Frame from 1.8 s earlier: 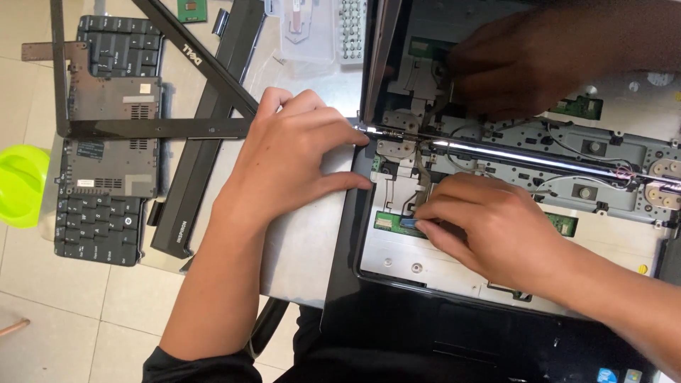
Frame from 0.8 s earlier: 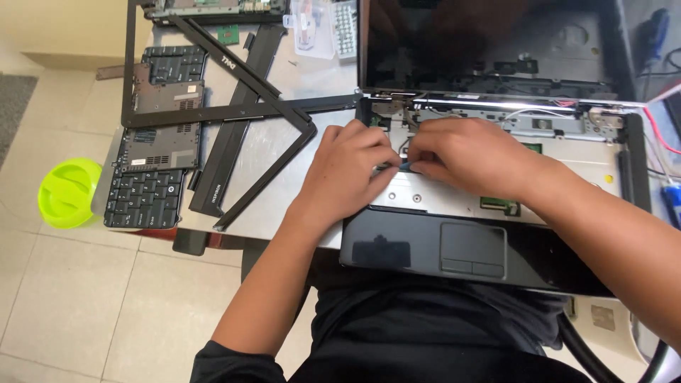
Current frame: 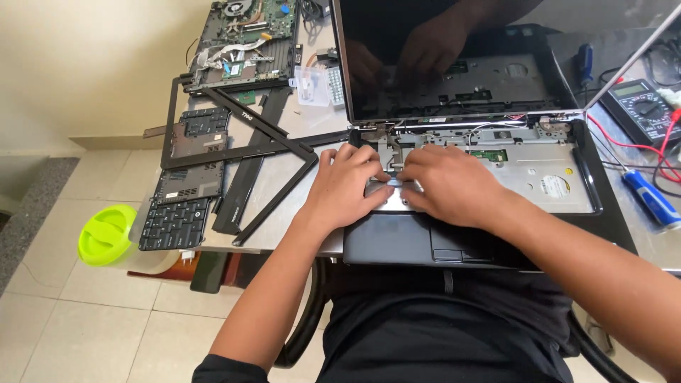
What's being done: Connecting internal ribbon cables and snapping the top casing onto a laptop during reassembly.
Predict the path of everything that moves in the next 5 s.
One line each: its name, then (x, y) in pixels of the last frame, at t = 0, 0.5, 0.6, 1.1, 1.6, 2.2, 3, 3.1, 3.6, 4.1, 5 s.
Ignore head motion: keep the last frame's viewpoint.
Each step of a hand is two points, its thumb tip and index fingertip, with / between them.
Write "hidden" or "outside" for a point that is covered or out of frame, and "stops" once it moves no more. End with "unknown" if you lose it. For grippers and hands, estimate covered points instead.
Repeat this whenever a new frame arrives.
thin black wire: hidden hidden hidden hidden hidden hidden (442, 140) (442, 138) (431, 149) (419, 161) hidden
left hand: (384, 188)/(381, 184) (381, 179)/(381, 178) (382, 180)/(381, 178) (375, 183)/(375, 180) (376, 186)/(378, 184) (390, 189)/(382, 186) (395, 190)/(396, 164) (398, 193)/(396, 161) (414, 192)/(398, 165) (404, 172)/(406, 143) (408, 173)/(406, 151)
right hand: (407, 192)/(412, 185) (405, 175)/(403, 176) (404, 174)/(403, 175) (403, 175)/(406, 173) (408, 180)/(409, 175) (410, 194)/(417, 194) (471, 143)/(461, 124) (478, 140)/(469, 122) (445, 161)/(445, 153) (424, 167)/(425, 167) (411, 169)/(411, 166)

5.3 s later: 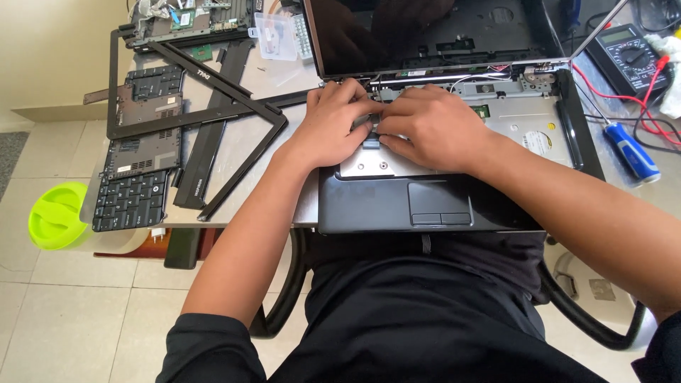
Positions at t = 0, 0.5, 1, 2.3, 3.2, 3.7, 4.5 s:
left hand: (371, 126)/(382, 113) (372, 125)/(383, 110) (375, 124)/(383, 111) (370, 128)/(375, 125) (370, 131)/(380, 121) (372, 129)/(386, 122) (387, 146)/(382, 128)
right hand: (387, 136)/(385, 133) (402, 123)/(403, 117) (400, 127)/(398, 121) (398, 126)/(388, 108) (394, 126)/(393, 109) (398, 126)/(392, 116) (394, 123)/(394, 116)

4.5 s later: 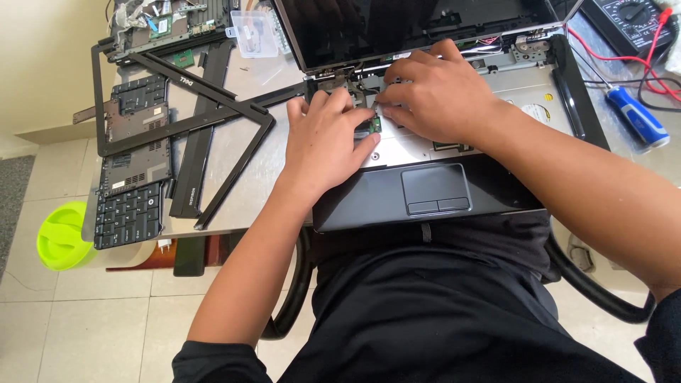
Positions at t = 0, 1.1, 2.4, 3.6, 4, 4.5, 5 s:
grey ribbon cable with blue tab: hidden (370, 108) (360, 123) (362, 122) (363, 124) (363, 124) (360, 117)
left hand: (377, 133)/(370, 116) (374, 125)/(370, 125) (357, 126)/(356, 119) (346, 98)/(347, 78) (357, 112)/(346, 74) (352, 110)/(346, 80) (353, 113)/(343, 81)
right hand: (383, 109)/(382, 102) (385, 104)/(381, 88) (375, 121)/(376, 120) (382, 99)/(375, 91) (385, 85)/(374, 85) (388, 94)/(378, 96) (380, 100)/(369, 100)

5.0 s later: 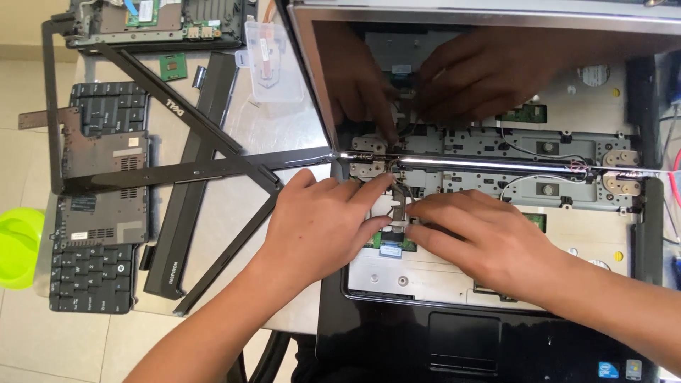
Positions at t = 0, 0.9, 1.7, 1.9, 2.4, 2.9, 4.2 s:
left hand: (386, 217)/(383, 174) (115, 178)/(95, 152) (67, 95)/(64, 92) (78, 102)/(34, 74) (327, 197)/(323, 184) (342, 179)/(339, 156) (392, 188)/(397, 175)
right hand: (429, 232)/(414, 228) (416, 297)/(372, 243) (428, 224)/(394, 218) (439, 251)/(402, 231) (452, 279)/(433, 260) (449, 261)/(437, 220) (456, 184)/(426, 169)

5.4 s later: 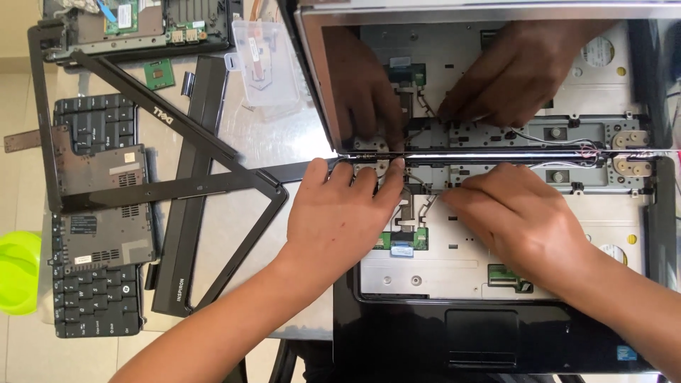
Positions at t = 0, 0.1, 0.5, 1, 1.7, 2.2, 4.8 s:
left hand: (358, 186)/(395, 160) (392, 184)/(399, 159) (395, 191)/(390, 162) (398, 190)/(396, 167) (400, 193)/(401, 162) (396, 187)/(410, 174) outside
right hand: (453, 207)/(447, 196) (459, 196)/(453, 186) (438, 183)/(417, 178) (445, 174)/(419, 170) (442, 218)/(422, 204) (438, 236)/(419, 225) unknown

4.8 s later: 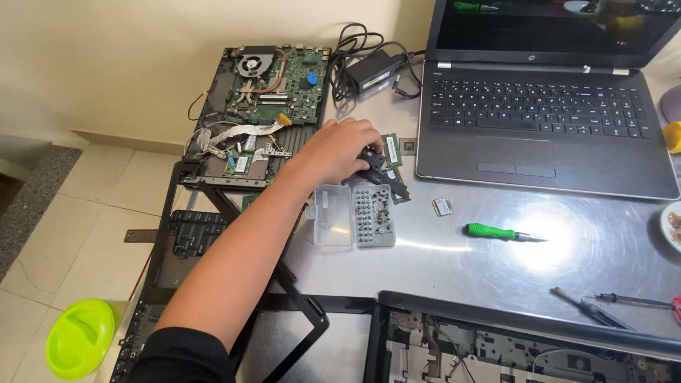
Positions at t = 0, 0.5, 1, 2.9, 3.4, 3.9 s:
black laptop speaker assembly: (380, 172) (390, 165) (266, 107) outside stops
left hand: (365, 166)/(375, 154) (384, 163)/(380, 142) (293, 164)/(271, 135) unknown

